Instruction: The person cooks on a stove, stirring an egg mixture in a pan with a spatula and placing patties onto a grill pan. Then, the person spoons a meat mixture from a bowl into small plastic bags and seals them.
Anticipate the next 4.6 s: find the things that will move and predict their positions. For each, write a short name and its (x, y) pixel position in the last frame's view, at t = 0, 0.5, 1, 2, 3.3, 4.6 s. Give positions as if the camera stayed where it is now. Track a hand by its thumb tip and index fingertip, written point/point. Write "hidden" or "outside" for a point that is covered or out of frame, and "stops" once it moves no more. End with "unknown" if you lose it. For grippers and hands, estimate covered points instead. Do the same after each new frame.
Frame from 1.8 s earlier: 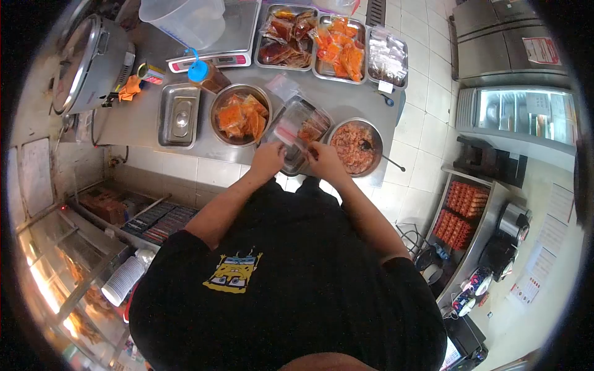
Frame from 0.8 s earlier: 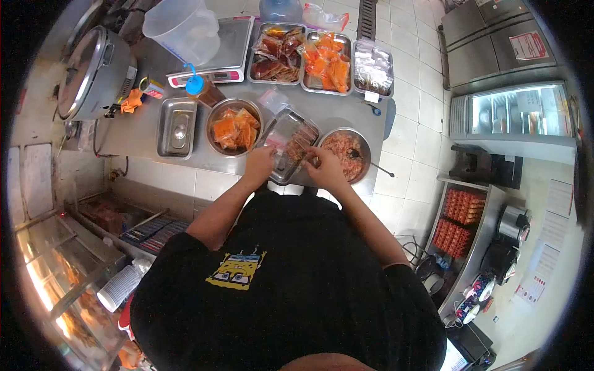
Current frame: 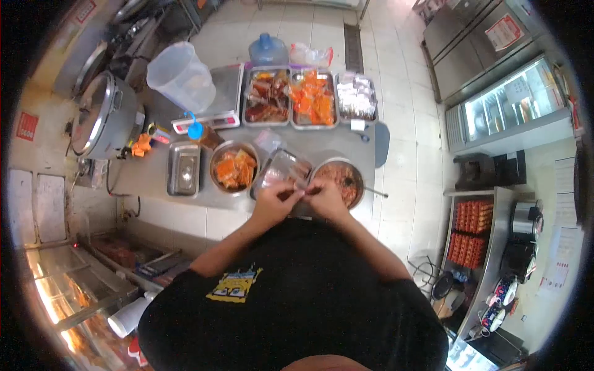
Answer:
small clear zip bag: (297, 185) (287, 198) (243, 210) (195, 223) (230, 218) (307, 186)
left hand: (298, 194)/(296, 189) (285, 205)/(285, 203) (252, 222)/(247, 222) (183, 215)/(183, 216) (227, 207)/(226, 212) (311, 180)/(310, 185)
right hand: (300, 195)/(306, 195) (289, 208)/(289, 205) (253, 214)/(252, 205) (198, 220)/(200, 220) (237, 225)/(236, 222) (372, 192)/(373, 186)

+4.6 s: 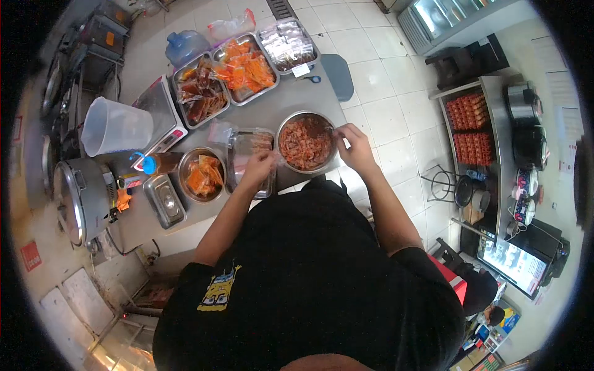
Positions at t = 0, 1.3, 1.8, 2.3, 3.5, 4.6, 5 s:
small clear zip bag: (274, 159) (279, 158) (279, 159) (272, 156) (308, 127) (298, 113) (301, 116)
long-handled metal spoon: (334, 131) (347, 139) (342, 140) (344, 139) (349, 130) (331, 140) (341, 155)
left hand: (274, 152)/(277, 155) (278, 152)/(279, 153) (277, 151)/(279, 154) (272, 150)/(272, 147) (305, 125)/(304, 114) (285, 117)/(294, 99) (292, 126)/(298, 102)
right hand: (340, 138)/(338, 132) (356, 139)/(358, 137) (351, 140)/(352, 138) (355, 139)/(356, 138) (373, 141)/(376, 138) (363, 160)/(367, 166) (371, 180)/(379, 188)

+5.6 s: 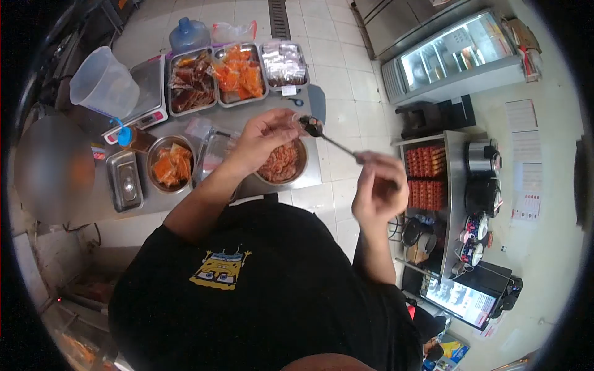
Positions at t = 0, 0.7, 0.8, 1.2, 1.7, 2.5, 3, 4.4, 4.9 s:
small clear zip bag: (294, 125) (252, 144) (253, 144) (257, 141) (263, 146) (292, 144) (297, 136) (278, 136) (291, 165)
long-handled metal spoon: (342, 147) (310, 157) (312, 159) (317, 160) (323, 153) (328, 146) (336, 146) (305, 160) (311, 160)
left hand: (292, 134)/(295, 117) (245, 150)/(247, 138) (246, 149)/(247, 137) (252, 144)/(252, 132) (259, 147)/(259, 139) (287, 146)/(291, 136) (288, 140)/(290, 128) (268, 142)/(268, 128) (282, 169)/(283, 157)
right hand: (365, 164)/(372, 164) (319, 156)/(320, 155) (322, 157)/(323, 156) (329, 160)/(331, 159) (338, 154)/(340, 153) (343, 146)/(348, 144) (352, 153)/(360, 155) (319, 162)/(323, 163) (302, 170)/(295, 168)

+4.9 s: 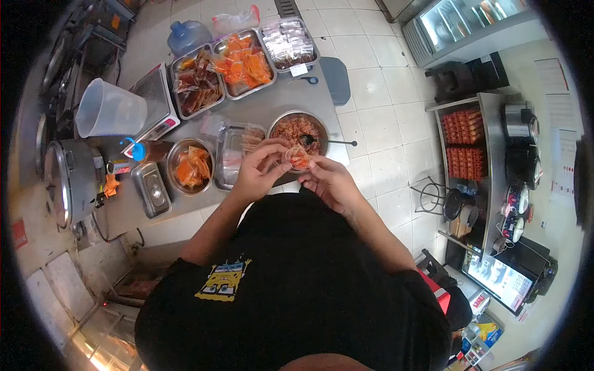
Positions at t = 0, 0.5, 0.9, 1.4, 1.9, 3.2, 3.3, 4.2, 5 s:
small clear zip bag: (298, 159) (303, 154) (304, 142) (308, 132) (277, 129) (222, 209) (221, 212) (216, 215) (242, 168)
left hand: (287, 165)/(287, 151) (295, 153)/(297, 148) (299, 141)/(296, 136) (299, 133)/(296, 127) (269, 128)/(274, 111) (212, 209)/(209, 204) (213, 212)/(210, 206) (213, 215)/(213, 209) (215, 237)/(215, 233)
right hand: (312, 162)/(304, 160) (312, 154)/(311, 155) (310, 142)/(314, 143) (316, 130)/(320, 131) (282, 143)/(282, 123) (235, 204)/(236, 203) (234, 209)/(233, 207) (221, 215)/(223, 210) (236, 178)/(232, 169)

